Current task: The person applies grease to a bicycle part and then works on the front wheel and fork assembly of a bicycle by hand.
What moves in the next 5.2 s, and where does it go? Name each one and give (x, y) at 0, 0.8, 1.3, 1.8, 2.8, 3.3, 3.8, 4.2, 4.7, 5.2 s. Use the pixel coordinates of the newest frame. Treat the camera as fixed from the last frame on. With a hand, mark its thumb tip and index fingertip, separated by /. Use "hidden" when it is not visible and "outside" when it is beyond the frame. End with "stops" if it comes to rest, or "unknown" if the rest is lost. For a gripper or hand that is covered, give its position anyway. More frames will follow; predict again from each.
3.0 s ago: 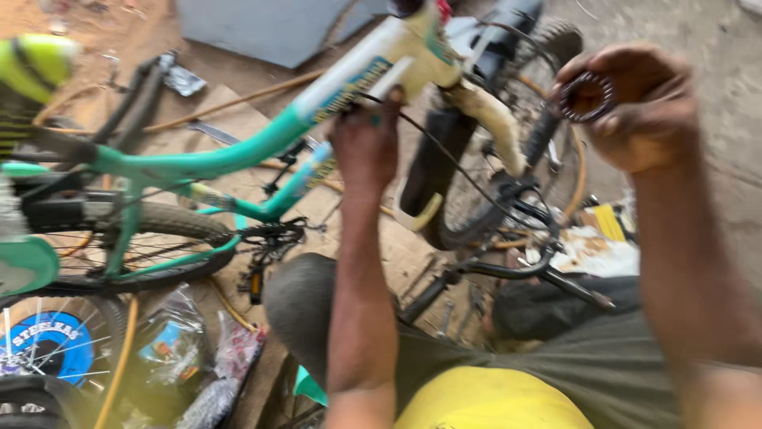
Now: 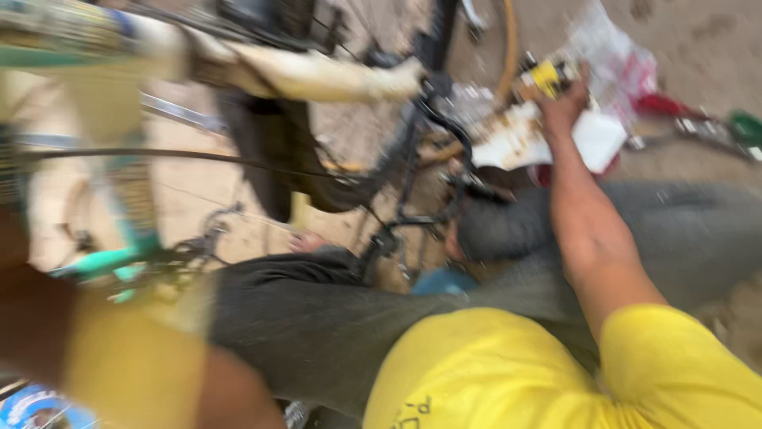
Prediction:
green and white bicycle frame: (83, 191) outside outside (81, 223) (17, 259) outside outside outside outside outside
front wheel and white fork assembly: (369, 77) (369, 77) (369, 77) (369, 77) (369, 77) (352, 86) (341, 86) (338, 80) (341, 76) (342, 92)
caged ball bearing ring: (560, 81) (535, 132) (535, 132) (535, 132) (535, 132) (535, 132) hidden hidden hidden hidden
metal headset bearing cup: hidden (230, 189) (298, 180) hidden hidden hidden hidden hidden hidden hidden
left hand: (28, 53)/outside (256, 200)/(192, 150) (311, 218)/(267, 157) (150, 129)/(119, 101) (60, 92)/outside (52, 21)/(7, 19) (27, 5)/(2, 17) outside outside outside
right hand: (530, 92)/(589, 54) (399, 113)/(397, 83) (345, 164)/(322, 166) unknown

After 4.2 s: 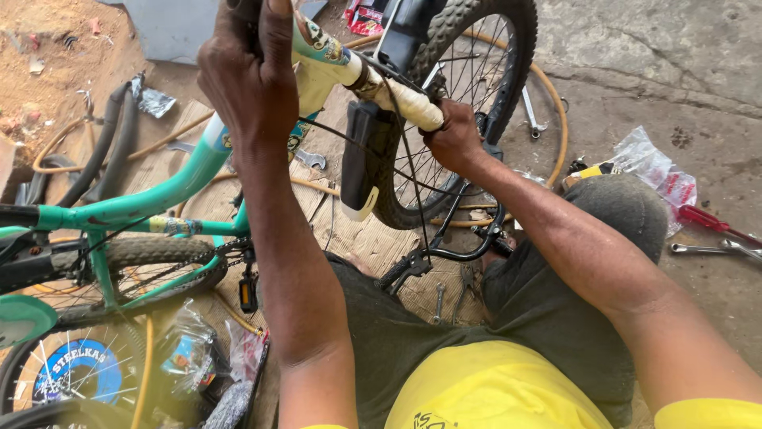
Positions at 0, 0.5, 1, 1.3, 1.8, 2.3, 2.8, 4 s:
green and white bicycle frame: (196, 169) (194, 174) (185, 183) (178, 180) (174, 176) stops
front wheel and white fork assembly: (443, 116) (446, 113) (446, 123) (444, 113) (445, 97) (450, 91) (447, 99) (441, 99)
left hand: (276, 16)/(275, 24) (260, 5)/(262, 41) (237, 16)/(245, 48) (239, 20)/(233, 74) (246, 20)/(233, 61) (323, 121)/(322, 109) (344, 94)/(330, 64) (318, 81)/(320, 63)
right hand: (422, 122)/(423, 123) (428, 113)/(432, 118) (429, 129)/(424, 127) (438, 130)/(447, 124) (368, 104)/(369, 50) (357, 77)/(353, 35) (343, 78)/(343, 42) (408, 36)/(396, 21)

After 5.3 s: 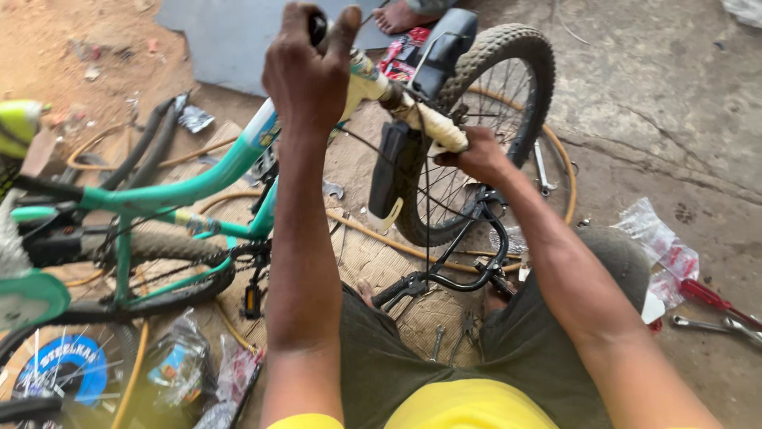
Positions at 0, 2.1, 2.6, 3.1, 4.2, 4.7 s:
green and white bicycle frame: (232, 164) hidden hidden (299, 145) (306, 158) (342, 145)
front wheel and white fork assembly: (464, 137) (460, 134) (489, 112) (509, 116) (498, 107) (475, 111)
black handlebar: (476, 285) (433, 259) (413, 243) (443, 231) (445, 224) (445, 224)
right hand: (438, 160)/(443, 147) (434, 156)/(437, 143) (458, 149)/(467, 138) (479, 138)/(472, 135) (468, 143)/(459, 129) (459, 145)/(455, 139)

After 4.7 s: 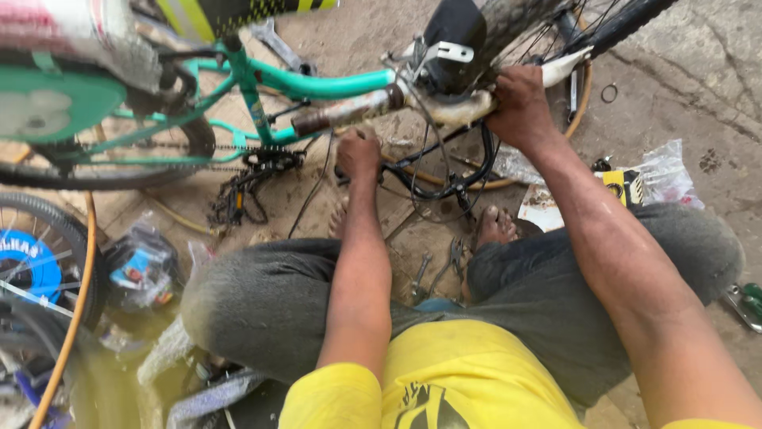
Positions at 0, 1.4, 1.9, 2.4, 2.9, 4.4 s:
front wheel and white fork assembly: (518, 54) (504, 68) (506, 69) (505, 72) (506, 75) (539, 38)
metal headset bearing cup: hidden hidden hidden hidden (306, 142) (558, 196)
left hand: (367, 126)/(364, 139) (387, 153)/(365, 127) (402, 137)/(389, 114) (367, 159)/(355, 138) (329, 149)/(314, 126) (529, 165)/(578, 198)
right hand: (487, 97)/(482, 89) (485, 128)/(474, 110) (484, 131)/(476, 112) (478, 139)/(474, 112) (483, 137)/(475, 115) (635, 191)/(636, 170)

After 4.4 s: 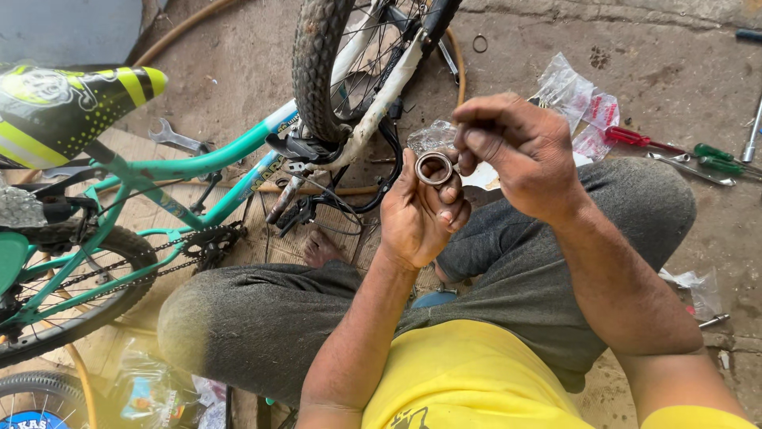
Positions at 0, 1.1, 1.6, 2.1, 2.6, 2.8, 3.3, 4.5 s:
metal headset bearing cup: (433, 168) (366, 137) hidden hidden hidden hidden hidden hidden
stained white paper: (482, 176) (482, 176) (482, 176) (558, 166) (502, 230) (520, 240) stops
left hand: (398, 155)/(447, 162) (333, 133)/(360, 115) (659, 77)/(680, 76) (600, 49)/(612, 45) (587, 51)/(604, 54) (601, 56)/(619, 58) (599, 56)/(609, 66) (619, 63)/(623, 81)
right hand: (473, 136)/(462, 120) (699, 208)/(709, 193) (600, 214)/(606, 215) (569, 195)/(569, 200) (489, 282)/(490, 295) (521, 268)/(524, 261) (574, 226)/(572, 189) (581, 210)/(559, 187)

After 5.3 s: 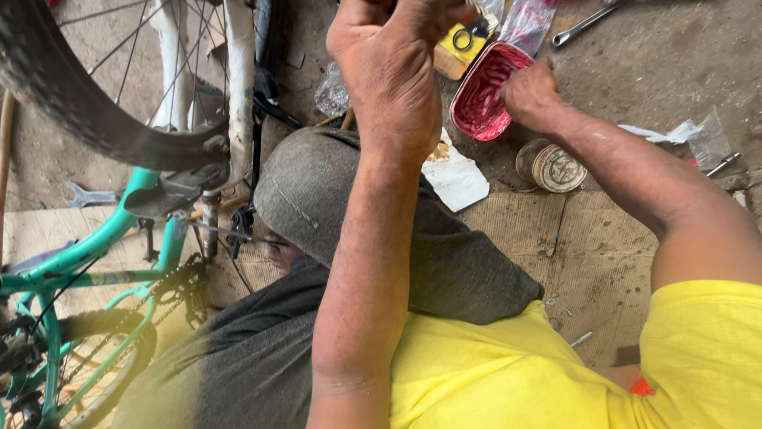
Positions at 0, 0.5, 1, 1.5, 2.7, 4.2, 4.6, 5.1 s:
metal headset bearing cup: hidden (506, 40) (485, 150) (481, 152) (465, 145) hidden (449, 48) (434, 64)
left hand: outside (482, 60)/outside (464, 173)/(464, 120) (451, 167)/(457, 132) (437, 130)/(468, 111) (292, 228)/(277, 209) (229, 217)/(204, 225) (249, 198)/(236, 200)
right hand: (518, 94)/(533, 102) (548, 175)/(579, 79) (496, 217)/(544, 145) (490, 195)/(536, 139) (536, 163)/(615, 127) (550, 91)/(556, 74) (443, 95)/(453, 79) (437, 90)/(451, 73)

